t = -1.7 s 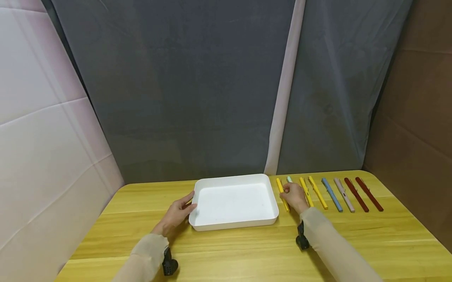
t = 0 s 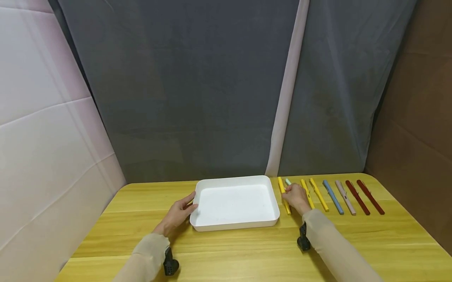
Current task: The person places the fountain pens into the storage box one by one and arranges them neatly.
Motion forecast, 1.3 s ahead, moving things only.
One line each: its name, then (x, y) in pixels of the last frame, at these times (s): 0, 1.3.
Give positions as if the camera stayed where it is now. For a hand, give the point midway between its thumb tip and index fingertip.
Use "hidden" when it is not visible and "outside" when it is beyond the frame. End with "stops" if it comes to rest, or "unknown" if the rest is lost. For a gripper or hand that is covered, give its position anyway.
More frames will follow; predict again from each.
yellow fountain pen: (284, 196) (262, 179)
right hand: (274, 193) (252, 178)

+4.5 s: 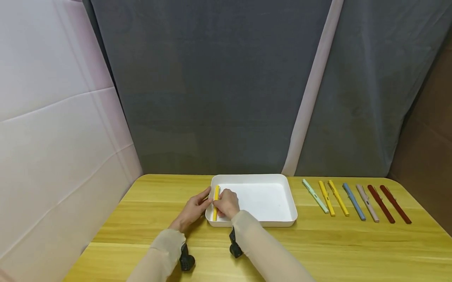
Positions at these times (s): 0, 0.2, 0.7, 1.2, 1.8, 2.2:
right hand: (207, 201) (207, 201) (206, 200) (206, 200) (217, 191) (239, 179)

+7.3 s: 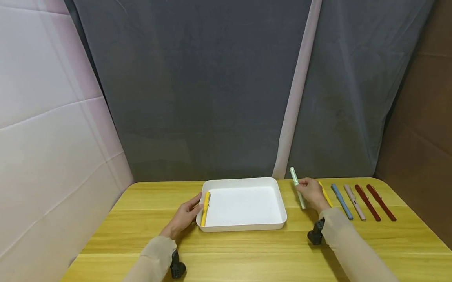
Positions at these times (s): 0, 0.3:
mint green fountain pen: (297, 188) (291, 181)
right hand: (286, 185) (280, 178)

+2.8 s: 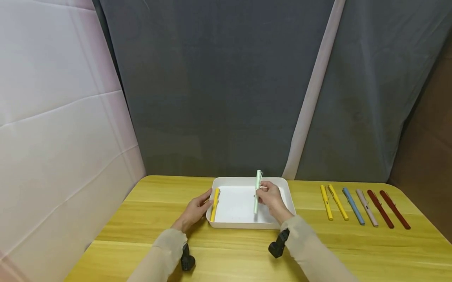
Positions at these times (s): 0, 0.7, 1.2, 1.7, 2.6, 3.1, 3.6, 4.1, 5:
mint green fountain pen: (257, 192) (250, 194) (244, 197) (232, 201) (225, 204) (224, 204) stops
right hand: (247, 188) (241, 190) (235, 193) (224, 197) (217, 201) (216, 201) stops

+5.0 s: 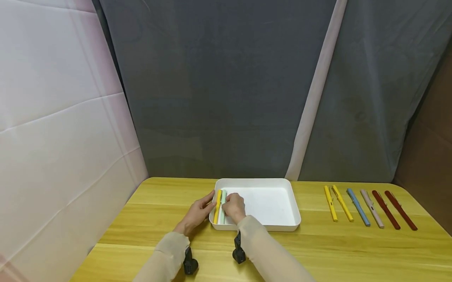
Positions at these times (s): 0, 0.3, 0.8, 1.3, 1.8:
right hand: (215, 202) (215, 202) (215, 202) (222, 198) (241, 189)

